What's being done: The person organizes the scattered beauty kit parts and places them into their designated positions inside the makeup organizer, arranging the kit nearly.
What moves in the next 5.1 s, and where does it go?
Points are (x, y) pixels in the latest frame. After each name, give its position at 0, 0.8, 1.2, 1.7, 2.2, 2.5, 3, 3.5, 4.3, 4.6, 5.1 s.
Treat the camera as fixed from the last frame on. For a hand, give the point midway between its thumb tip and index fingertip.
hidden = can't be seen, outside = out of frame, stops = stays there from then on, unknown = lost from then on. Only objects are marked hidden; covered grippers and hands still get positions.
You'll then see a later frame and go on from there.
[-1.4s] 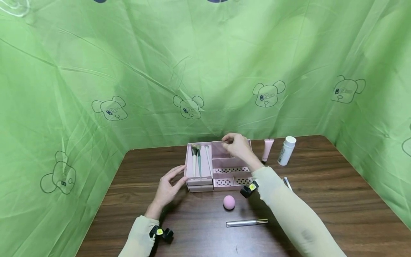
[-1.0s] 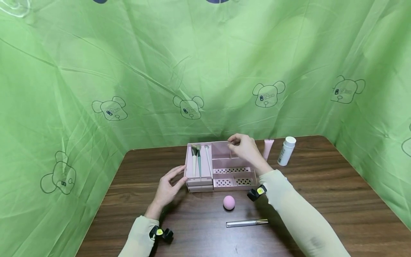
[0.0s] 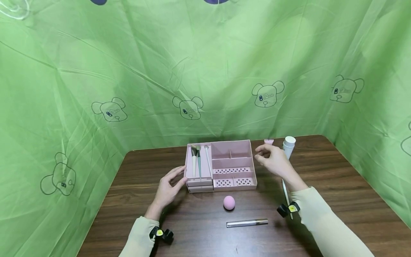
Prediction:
white makeup brush with pale tip: (291, 194) (291, 194) (291, 194) (291, 194) (291, 194) (291, 194) (294, 198) (293, 193) (284, 186) (279, 182) (265, 173)
right hand: (256, 154) (277, 162) (283, 167) (287, 172) (289, 178) (288, 180) (289, 183) (288, 178) (281, 169) (276, 165) (264, 158)

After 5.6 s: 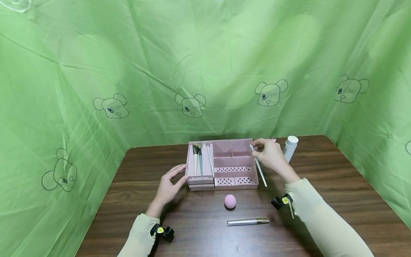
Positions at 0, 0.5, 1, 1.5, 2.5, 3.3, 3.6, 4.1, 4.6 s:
white makeup brush with pale tip: (258, 166) (250, 161) (240, 157) (230, 154) (209, 154) (209, 155) (204, 160) stops
right hand: (253, 149) (244, 145) (234, 141) (225, 138) (204, 139) (205, 140) (207, 141) (207, 141) (212, 141)

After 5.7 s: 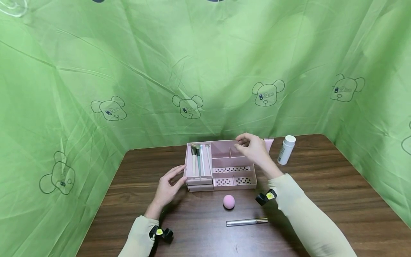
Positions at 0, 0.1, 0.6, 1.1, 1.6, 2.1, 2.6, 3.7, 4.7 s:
slim white makeup brush: (280, 189) (280, 189) (280, 189) (280, 189) (280, 189) (280, 189) (280, 189) (282, 197) (263, 180)
right hand: (235, 143) (237, 144) (247, 148) (258, 156) (267, 162) (273, 167) (275, 172) (283, 180) (274, 167)

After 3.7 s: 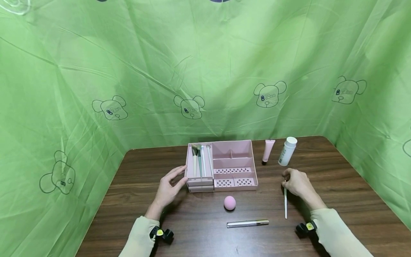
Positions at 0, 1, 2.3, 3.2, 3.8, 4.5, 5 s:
slim white makeup brush: (286, 198) (266, 181) (245, 165) (217, 157) (209, 154) (205, 154) (208, 161)
right hand: (285, 181) (275, 168) (251, 148) (219, 138) (210, 134) (205, 137) (205, 136)

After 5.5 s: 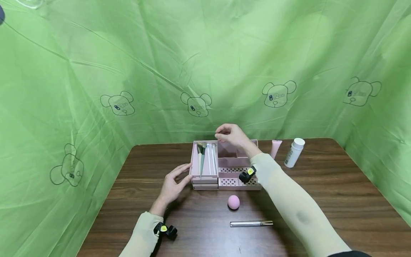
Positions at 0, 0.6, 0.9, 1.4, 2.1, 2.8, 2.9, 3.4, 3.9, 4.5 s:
right hand: (215, 135) (222, 139) (226, 143) (232, 153) (241, 168) (248, 186) (248, 188) (250, 199) (250, 208) (252, 216)

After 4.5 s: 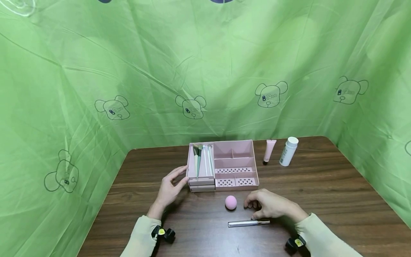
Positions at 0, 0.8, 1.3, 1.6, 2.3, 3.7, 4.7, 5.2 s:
silver cosmetic pen: (249, 223) (249, 223) (249, 223) (249, 223) (249, 222) (250, 200) (245, 175) (244, 169)
right hand: (249, 215) (250, 216) (247, 219) (247, 221) (250, 224) (251, 203) (245, 178) (243, 171)

